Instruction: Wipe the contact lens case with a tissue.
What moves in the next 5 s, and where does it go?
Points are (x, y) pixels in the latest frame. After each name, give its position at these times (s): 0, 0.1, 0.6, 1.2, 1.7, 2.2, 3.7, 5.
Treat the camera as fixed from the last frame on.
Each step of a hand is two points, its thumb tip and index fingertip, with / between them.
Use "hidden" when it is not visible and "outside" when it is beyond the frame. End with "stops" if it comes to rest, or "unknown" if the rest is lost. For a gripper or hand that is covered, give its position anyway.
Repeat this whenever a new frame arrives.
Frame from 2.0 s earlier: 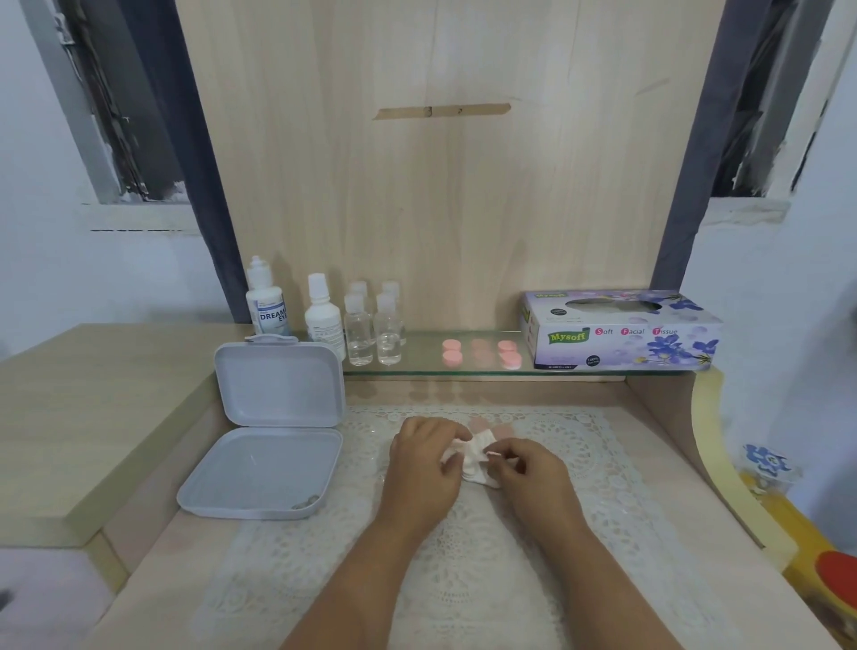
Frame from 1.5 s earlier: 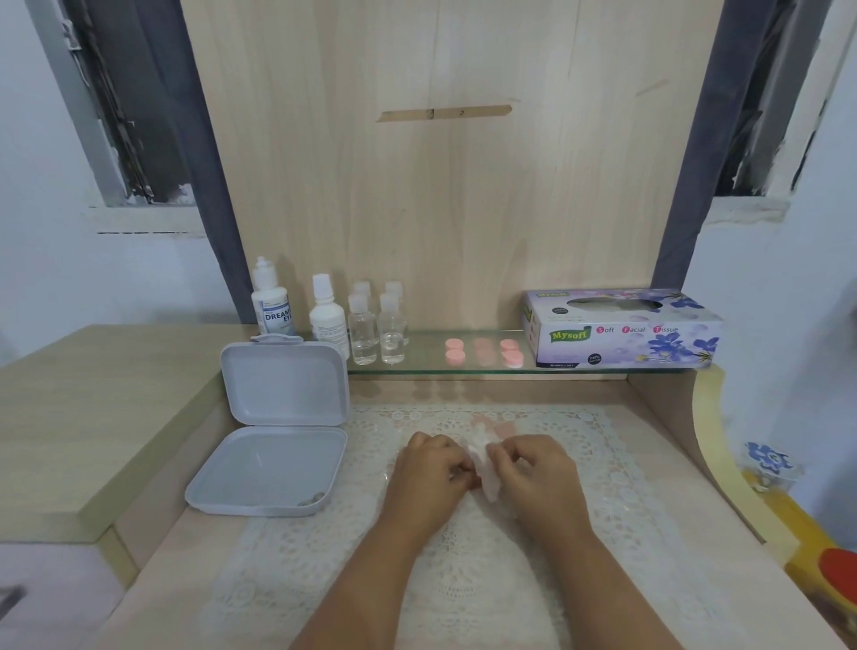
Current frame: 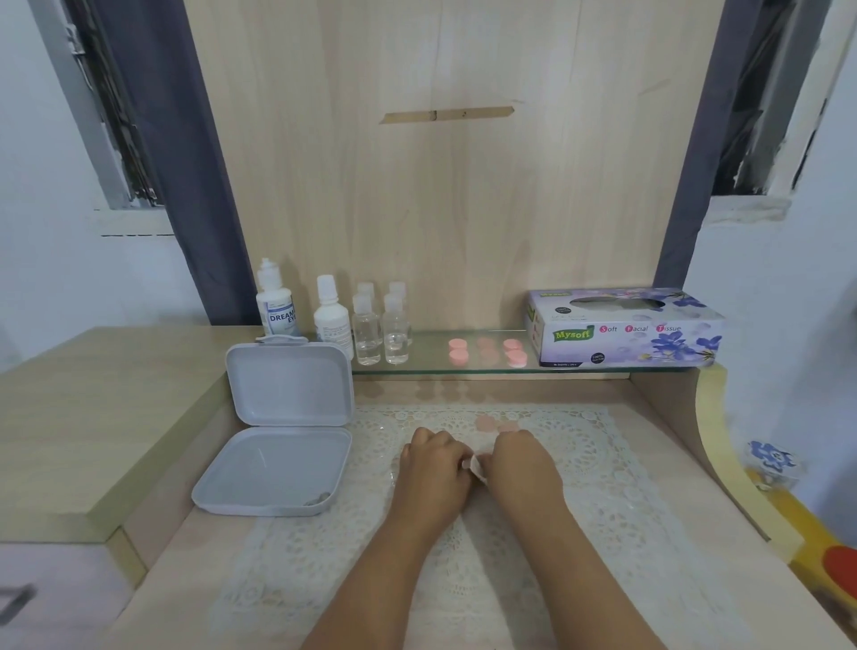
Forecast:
white tissue: (477, 468) (482, 475) (516, 446) (497, 476) (531, 433) (503, 439) (471, 428) (450, 427)
white contact lens case: (467, 464) (469, 464) (484, 465) (474, 463) (474, 435) (479, 440) (514, 404) (486, 439)
left hand: (464, 454)/(474, 457) (469, 455)/(476, 448) (480, 457)/(479, 445) (480, 455)/(478, 443) (466, 437)/(468, 422) (476, 441)/(482, 422) (432, 430)/(432, 432) (462, 437)/(450, 417)
right hand: (492, 452)/(497, 466) (496, 450)/(492, 451) (524, 443)/(509, 436) (498, 452)/(505, 443) (524, 433)/(523, 424) (496, 443)/(494, 427) (516, 416)/(514, 401) (478, 448)/(479, 426)

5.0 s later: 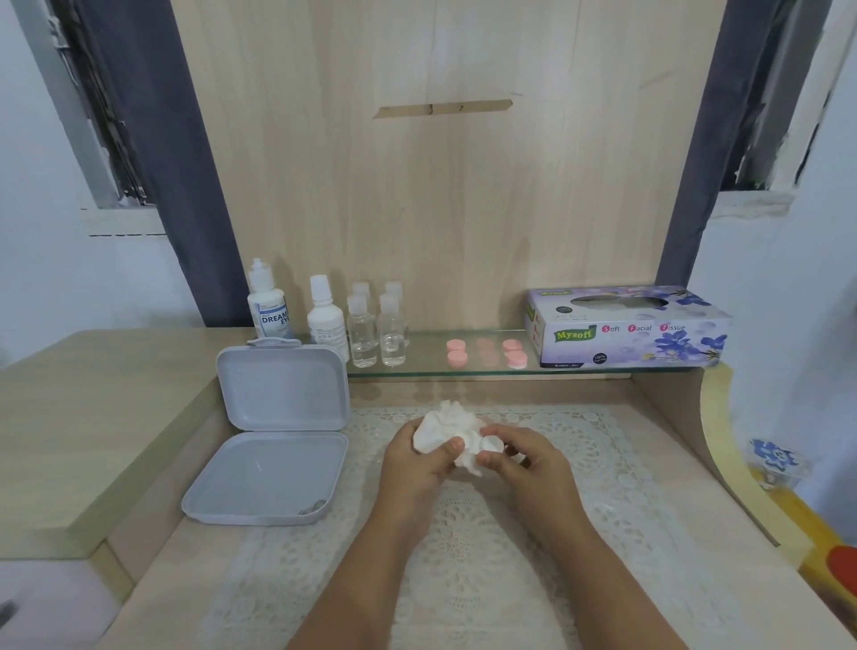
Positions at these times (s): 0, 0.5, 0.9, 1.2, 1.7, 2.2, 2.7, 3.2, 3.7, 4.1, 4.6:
white tissue: (449, 432) (452, 444) (456, 441) (440, 428) (455, 419) (444, 443) (451, 444) (456, 434) (456, 436) (459, 432) (477, 441)
left hand: (461, 441)/(448, 420) (470, 444)/(466, 429) (434, 417)/(476, 432) (415, 414)/(440, 417) (451, 428)/(452, 410) (454, 430)/(451, 425) (443, 424)/(451, 426) (455, 430)/(467, 428) (467, 439)/(468, 436) (453, 429)/(465, 427) (469, 452)/(480, 438)

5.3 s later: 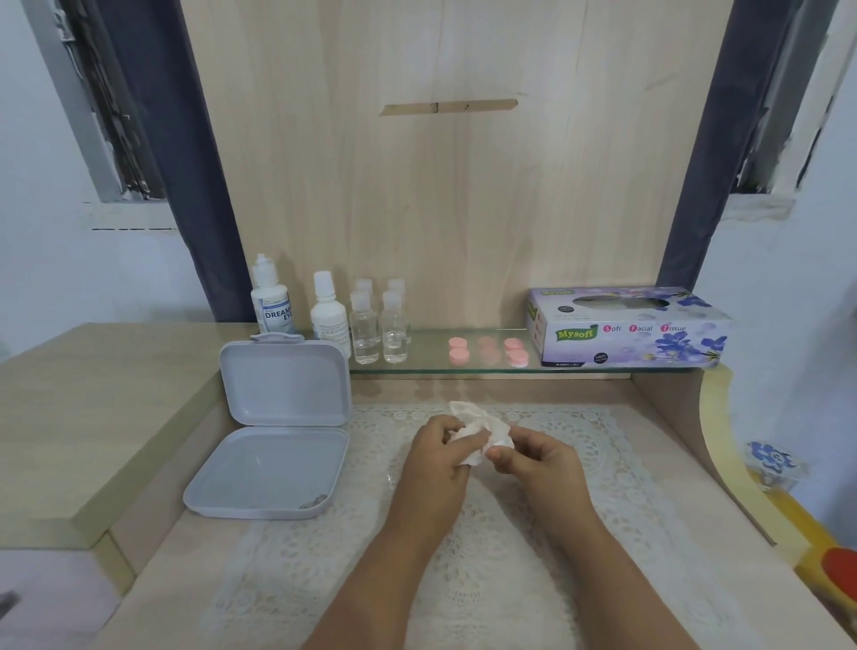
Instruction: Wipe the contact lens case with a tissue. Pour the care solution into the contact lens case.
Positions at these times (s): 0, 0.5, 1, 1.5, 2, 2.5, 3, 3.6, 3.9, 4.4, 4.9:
white tissue: (478, 429) (483, 437) (448, 433) (424, 426) (362, 450) (125, 608) outside outside outside outside hidden
white contact lens case: (495, 448) (486, 456) (477, 464) stops
left hand: (472, 451)/(491, 425) (462, 459)/(489, 450) (435, 440)/(445, 418) (411, 427)/(417, 424) (344, 451)/(322, 408) outside/(43, 606) outside outside outside outside (328, 515)/(330, 531)
right hand: (486, 451)/(483, 429) (472, 469)/(475, 459) (473, 467)/(481, 443) (494, 434)/(486, 422) (381, 453)/(365, 447) (65, 635)/(47, 633) outside outside outside outside (340, 511)/(323, 514)

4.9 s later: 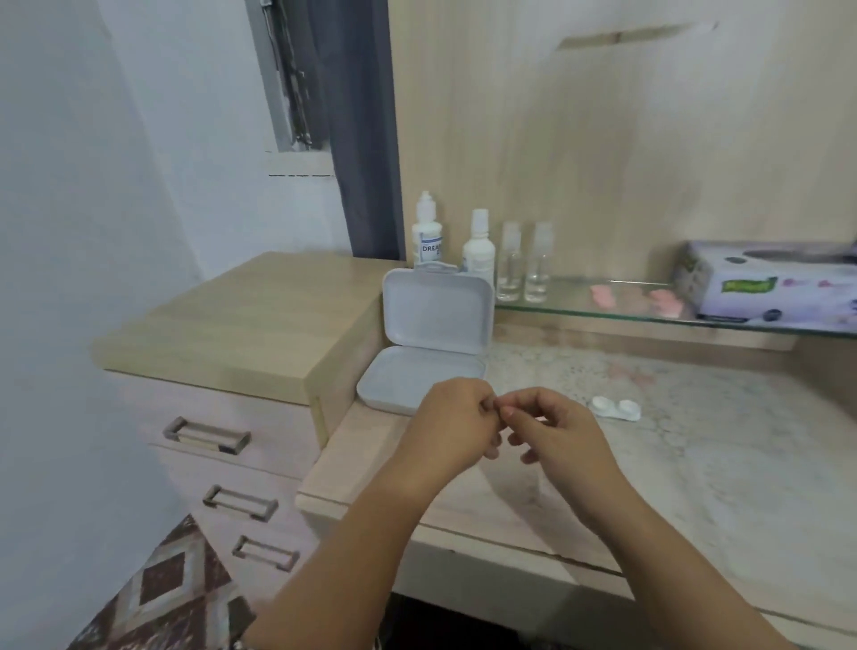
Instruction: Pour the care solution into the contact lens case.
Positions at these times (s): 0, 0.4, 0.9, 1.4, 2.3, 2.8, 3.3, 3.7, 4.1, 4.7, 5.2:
white care solution bottle: (478, 260) (478, 260) (478, 260) (478, 260) (484, 254) (482, 217) (561, 309) (560, 367) (556, 369) (544, 364) (559, 344)
small white bottle cap: (479, 222) (479, 222) (479, 222) (479, 222) (482, 222) (481, 176) (586, 270) (602, 345) (597, 346) (604, 361) (609, 373)
left hand: (491, 413)/(493, 427) (572, 421)/(574, 399) (604, 400)/(597, 384) (601, 389)/(589, 371) (492, 256)/(471, 251) (492, 213)/(468, 205) (584, 322)/(576, 296) (577, 380)/(574, 339) (573, 381)/(561, 339) (560, 377)/(546, 335) (582, 357)/(555, 337)
right hand: (506, 409)/(494, 408) (634, 415)/(622, 403) (646, 408)/(637, 394) (636, 399)/(639, 380) (564, 269)/(555, 263) (599, 277)/(591, 275) (631, 262)/(616, 297) (596, 350)/(597, 341) (593, 330)/(595, 330) (606, 379)/(597, 362) (616, 404)/(629, 379)

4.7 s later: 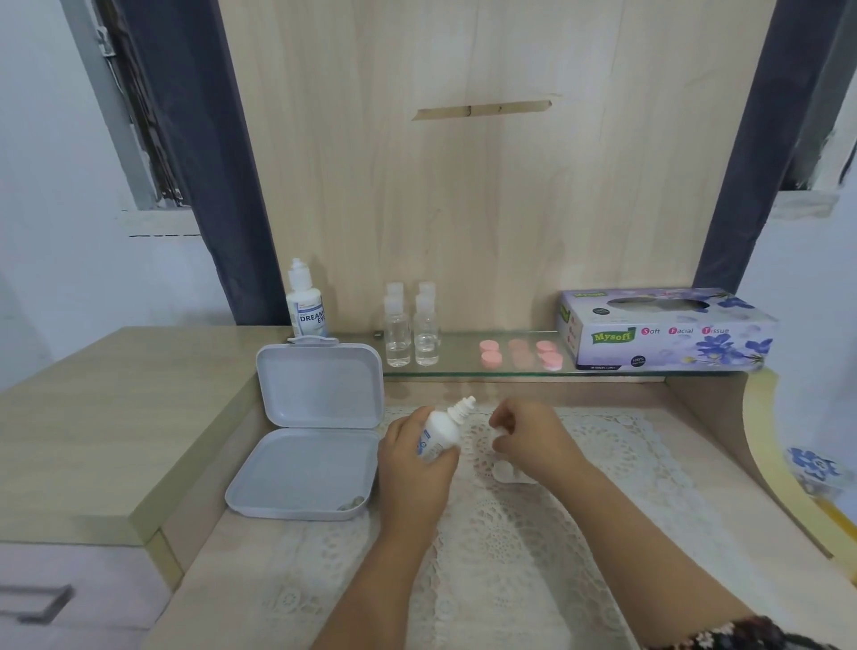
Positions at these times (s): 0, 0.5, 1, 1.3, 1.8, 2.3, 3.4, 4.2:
white contact lens case: (512, 473) (512, 473) (523, 450) (532, 440) (522, 434) stops
white care solution bottle: (438, 434) (447, 415) (441, 411) (438, 408) (431, 408) (442, 406) stops
left hand: (454, 447)/(435, 404) (469, 429)/(442, 408) (437, 415)/(441, 408) (428, 398)/(435, 402) (420, 392)/(437, 401) (452, 397)/(447, 403) (462, 399)/(450, 394) (463, 400)/(451, 397)
right hand: (501, 441)/(490, 424) (510, 471)/(521, 440) (523, 460)/(527, 446) (534, 446)/(531, 431) (522, 443)/(521, 423) stops

